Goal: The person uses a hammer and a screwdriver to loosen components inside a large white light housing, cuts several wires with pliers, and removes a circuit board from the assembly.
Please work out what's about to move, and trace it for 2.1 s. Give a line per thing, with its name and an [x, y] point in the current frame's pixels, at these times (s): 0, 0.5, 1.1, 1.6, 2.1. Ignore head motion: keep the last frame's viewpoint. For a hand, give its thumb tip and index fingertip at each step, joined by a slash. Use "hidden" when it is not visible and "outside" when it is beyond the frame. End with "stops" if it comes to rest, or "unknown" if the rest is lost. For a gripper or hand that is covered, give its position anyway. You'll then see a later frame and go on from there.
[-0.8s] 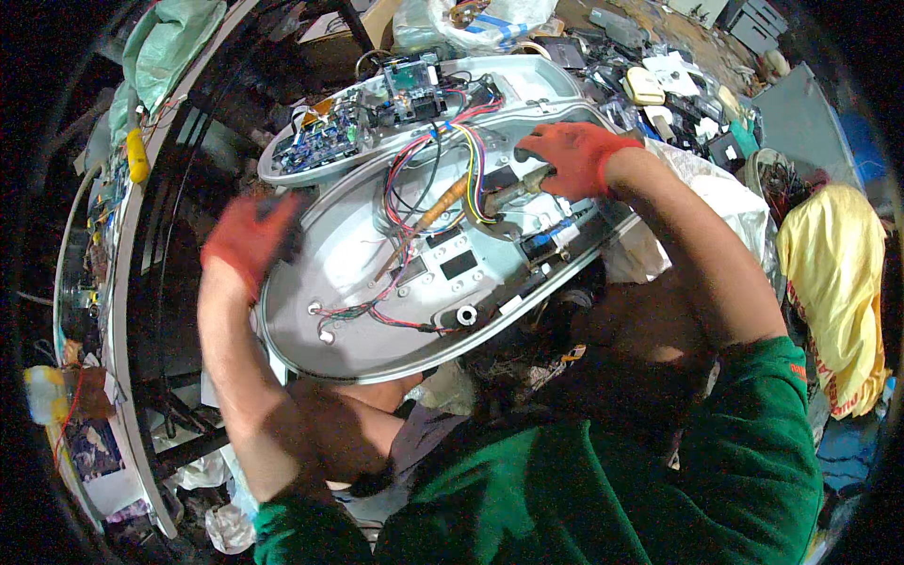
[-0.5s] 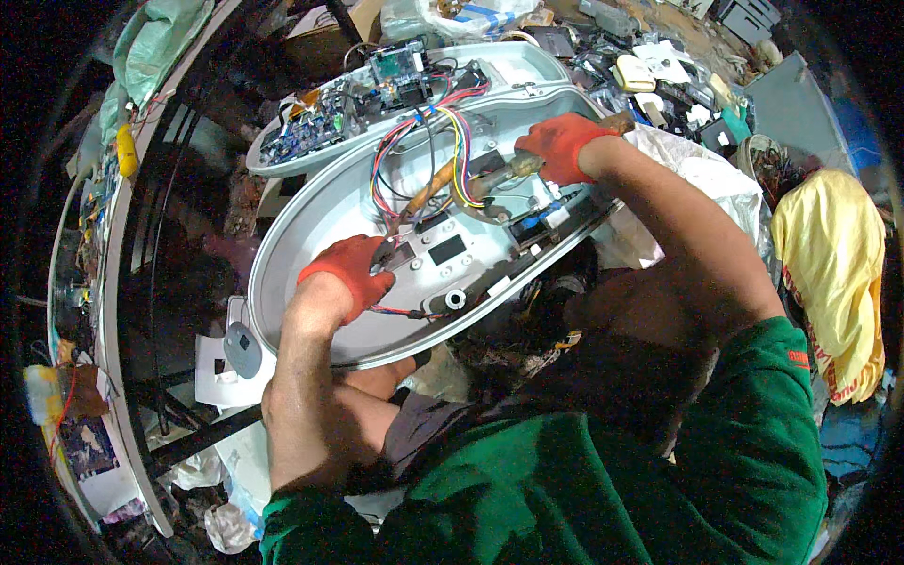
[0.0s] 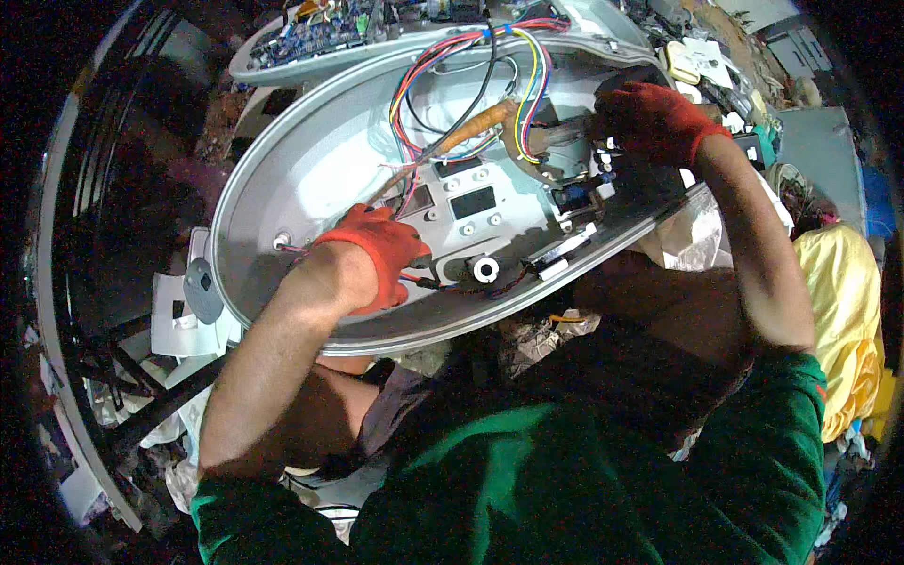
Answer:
large white light housing: [445, 198] [445, 198] [465, 194] [457, 205] [461, 203]
left hand: [398, 293]/[419, 255] [375, 269]/[382, 224] [431, 255]/[447, 199] [500, 297]/[502, 274] [502, 290]/[503, 266]
right hand: [621, 134]/[606, 119] [617, 127]/[599, 110] [648, 255]/[623, 219] [648, 245]/[617, 207] [591, 200]/[570, 176]

